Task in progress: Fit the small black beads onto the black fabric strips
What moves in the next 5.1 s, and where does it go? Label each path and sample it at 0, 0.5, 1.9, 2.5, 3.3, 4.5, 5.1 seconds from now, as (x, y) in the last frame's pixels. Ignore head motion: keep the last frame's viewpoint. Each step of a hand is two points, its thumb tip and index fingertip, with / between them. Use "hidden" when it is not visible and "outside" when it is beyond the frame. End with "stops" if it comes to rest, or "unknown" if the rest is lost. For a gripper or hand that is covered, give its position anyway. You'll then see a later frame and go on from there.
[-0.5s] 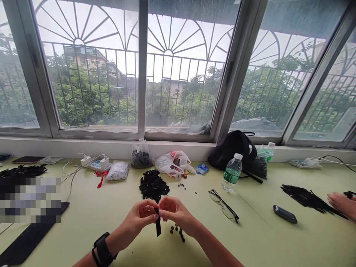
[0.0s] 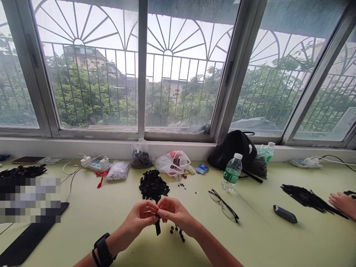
black fabric strip: (158, 224) (156, 226) (156, 229) (155, 230) (155, 233) (157, 228) (155, 221)
left hand: (160, 218)/(159, 213) (159, 217)/(159, 215) (160, 223)/(159, 218) (160, 226)/(159, 220) (160, 228)/(158, 222) (160, 222)/(158, 217) (157, 213)/(155, 212)
right hand: (159, 214)/(158, 211) (159, 216)/(158, 213) (157, 225)/(158, 217) (157, 228)/(158, 219) (157, 231)/(158, 221) (157, 225)/(157, 217) (157, 218)/(159, 215)

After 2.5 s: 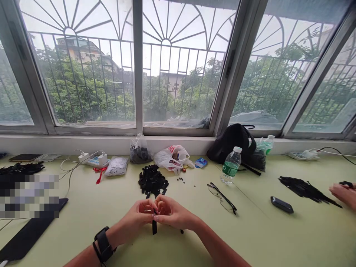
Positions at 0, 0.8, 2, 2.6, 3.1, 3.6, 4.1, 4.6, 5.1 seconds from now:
black fabric strip: (154, 223) (155, 226) (156, 221) (155, 214) (152, 210) (152, 211) (151, 210) (152, 212) (153, 214)
small black bead: hidden hidden hidden hidden hidden hidden hidden (165, 212) (160, 204)
left hand: (159, 219)/(158, 214) (159, 221)/(157, 216) (159, 215)/(157, 211) (156, 207)/(154, 205) (154, 202)/(152, 204) (154, 203)/(151, 204) (154, 203)/(151, 204) (155, 204)/(153, 204) (157, 206)/(156, 206)
right hand: (156, 221)/(157, 213) (156, 224)/(157, 214) (156, 219)/(156, 210) (156, 211)/(158, 208) (177, 254)/(159, 221) (165, 228)/(161, 217) (168, 227)/(167, 220) (165, 216)/(166, 214) (163, 206)/(164, 207)

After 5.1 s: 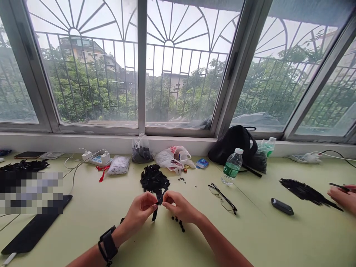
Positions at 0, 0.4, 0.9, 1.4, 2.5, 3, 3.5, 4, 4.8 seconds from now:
black fabric strip: (155, 213) (154, 214) (157, 209) (157, 206) (157, 202) (154, 205) (157, 201) (156, 198) (155, 196)
left hand: (159, 205)/(158, 205) (160, 206)/(161, 208) (159, 205)/(159, 207) (159, 205)/(161, 207) (155, 200)/(157, 202) (157, 201)/(156, 206) (156, 201)/(158, 203) (154, 199)/(157, 200) (153, 198)/(156, 200)
right hand: (164, 206)/(165, 206) (160, 206)/(162, 202) (160, 206)/(162, 202) (161, 207)/(161, 202) (161, 205)/(160, 199) (161, 206)/(160, 201) (163, 202)/(160, 196) (164, 198)/(160, 194) (164, 198)/(161, 194)

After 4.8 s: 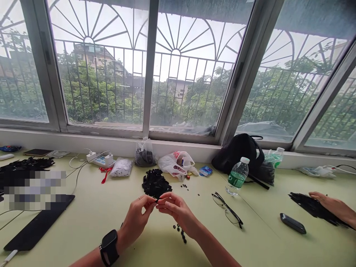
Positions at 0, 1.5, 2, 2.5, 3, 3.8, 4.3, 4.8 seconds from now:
black fabric strip: (156, 202) (154, 210) (153, 213) (153, 215) (154, 214) (157, 218) (158, 213) (160, 217)
left hand: (155, 204)/(157, 206) (158, 203)/(157, 209) (159, 205)/(160, 207) (160, 208)/(159, 208) (160, 208)/(158, 209) (160, 211)/(160, 212) (156, 210)/(160, 210) (155, 219)/(165, 220)
right hand: (166, 204)/(162, 200) (161, 208)/(159, 203) (158, 208)/(160, 210) (159, 208)/(159, 209) (159, 208)/(159, 211) (162, 206)/(163, 209) (165, 202)/(165, 205) (166, 208)/(165, 210)

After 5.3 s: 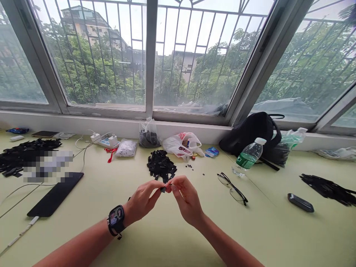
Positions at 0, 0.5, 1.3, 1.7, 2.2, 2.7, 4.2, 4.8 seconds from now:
black fabric strip: (164, 190) (162, 194) (163, 194) (163, 191) (162, 191) (163, 184) (136, 180) (152, 182)
left hand: (159, 192)/(166, 187) (158, 192)/(165, 191) (159, 192)/(165, 192) (161, 190)/(167, 188) (162, 184)/(162, 186) (164, 185)/(161, 193) (140, 182)/(134, 184) (156, 174)/(152, 180)
right hand: (174, 186)/(171, 188) (174, 189)/(171, 189) (169, 190)/(167, 191) (169, 190)/(166, 191) (165, 190)/(164, 186) (165, 190)/(162, 181) (184, 207)/(183, 202) (181, 204)/(181, 200)

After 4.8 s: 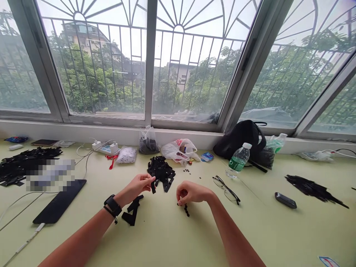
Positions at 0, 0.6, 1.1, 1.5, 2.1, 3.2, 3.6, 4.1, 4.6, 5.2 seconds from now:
black fabric strip: (153, 186) (156, 191) (158, 192) (159, 193) (157, 194) (158, 191) (155, 188) stops
small black bead: (178, 204) (178, 203) (171, 188) (164, 188) hidden hidden hidden hidden hidden hidden
left hand: (156, 178)/(153, 184) (160, 187)/(161, 183) (161, 192)/(163, 185) (161, 190)/(164, 186) (161, 188)/(162, 187) (160, 189)/(161, 185) stops
right hand: (180, 206)/(180, 203) (181, 205)/(181, 203) (172, 190)/(172, 190) (165, 190)/(166, 188) (160, 190)/(160, 185) (161, 186)/(161, 186) (158, 191)/(158, 187) (169, 192)/(169, 193) (179, 212)/(174, 202) (177, 201)/(175, 198)

